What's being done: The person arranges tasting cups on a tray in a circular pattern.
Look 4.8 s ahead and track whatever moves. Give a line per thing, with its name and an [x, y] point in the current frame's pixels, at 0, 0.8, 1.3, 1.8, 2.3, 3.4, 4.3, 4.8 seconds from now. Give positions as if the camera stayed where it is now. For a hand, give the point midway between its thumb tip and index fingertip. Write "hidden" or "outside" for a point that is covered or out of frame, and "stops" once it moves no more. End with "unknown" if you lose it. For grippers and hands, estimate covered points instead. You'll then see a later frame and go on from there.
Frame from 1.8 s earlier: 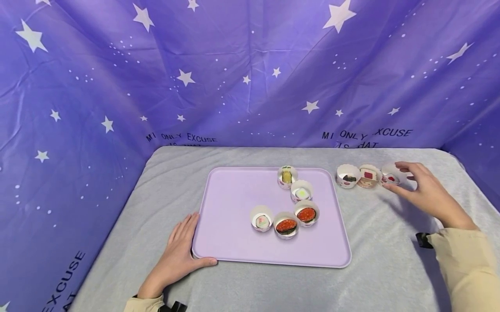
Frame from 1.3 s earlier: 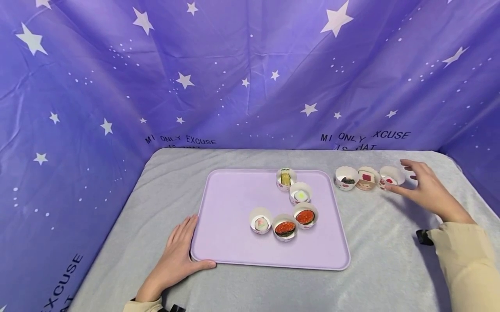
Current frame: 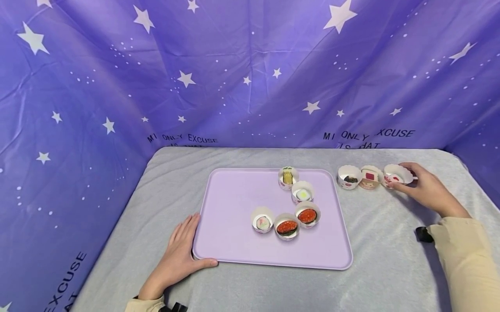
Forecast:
white paper cup with red-centered sushi roll: [397, 177] [403, 171] [393, 169] [379, 171] [365, 171] [334, 177] [300, 182] [281, 184]
right hand: [400, 175] [406, 170] [396, 167] [382, 168] [367, 169] [335, 177] [301, 182] [279, 184]

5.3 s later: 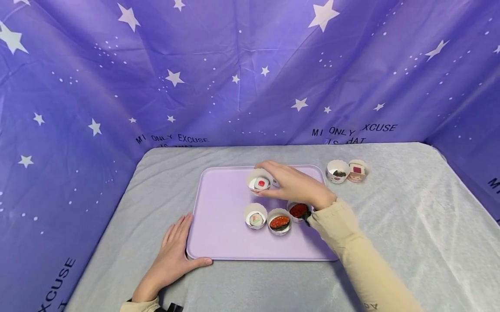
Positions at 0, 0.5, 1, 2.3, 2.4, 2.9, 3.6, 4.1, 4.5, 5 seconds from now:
white paper cup with red-centered sushi roll: [260, 182] [253, 187] [247, 191] [238, 197] stops
right hand: [259, 181] [252, 187] [247, 192] [245, 197] [245, 197] [249, 190] [266, 180] [287, 173] [302, 170] [318, 167]

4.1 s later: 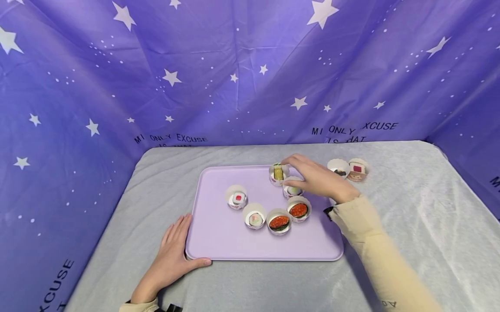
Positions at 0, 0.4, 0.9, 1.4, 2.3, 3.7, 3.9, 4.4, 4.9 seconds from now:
tan paper cup with square tuna sushi: [358, 170] [358, 170] [358, 170] [358, 170] [358, 170] [362, 168] [364, 166] [363, 158] [352, 154]
right hand: [286, 173] [302, 170] [318, 166] [335, 164] [355, 166] [362, 167] [365, 165] [363, 158] [352, 154]

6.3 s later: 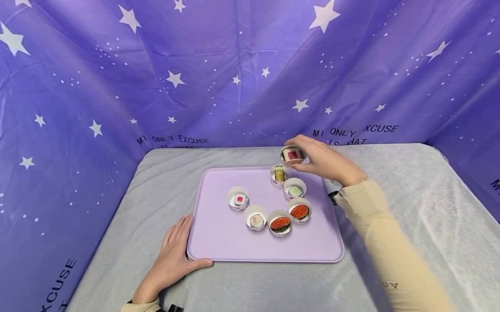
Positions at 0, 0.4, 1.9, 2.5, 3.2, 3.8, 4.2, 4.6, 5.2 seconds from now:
tan paper cup with square tuna sushi: [292, 156] [275, 160] [245, 174] [244, 179] [246, 185] stops
right hand: [292, 157] [273, 160] [244, 177] [242, 180] [258, 164] [289, 157] [307, 156] [322, 158] [334, 166]

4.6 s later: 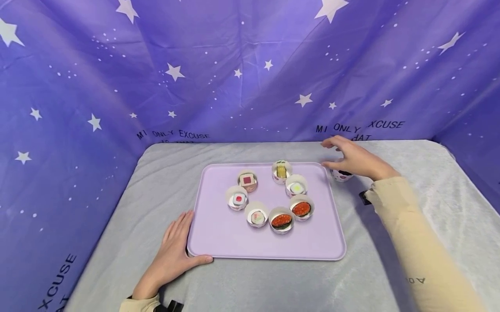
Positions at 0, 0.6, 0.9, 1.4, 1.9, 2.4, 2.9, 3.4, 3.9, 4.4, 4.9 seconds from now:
white paper cup with dark sushi: [341, 173] [341, 173] [341, 173] [343, 170] [338, 162] [316, 155] [294, 155] [274, 158] [264, 159] [258, 163] [257, 162]
right hand: [326, 155] [337, 163] [339, 165] [342, 168] [336, 163] [314, 155] [292, 157] [271, 159] [263, 162] [260, 166] [257, 163]

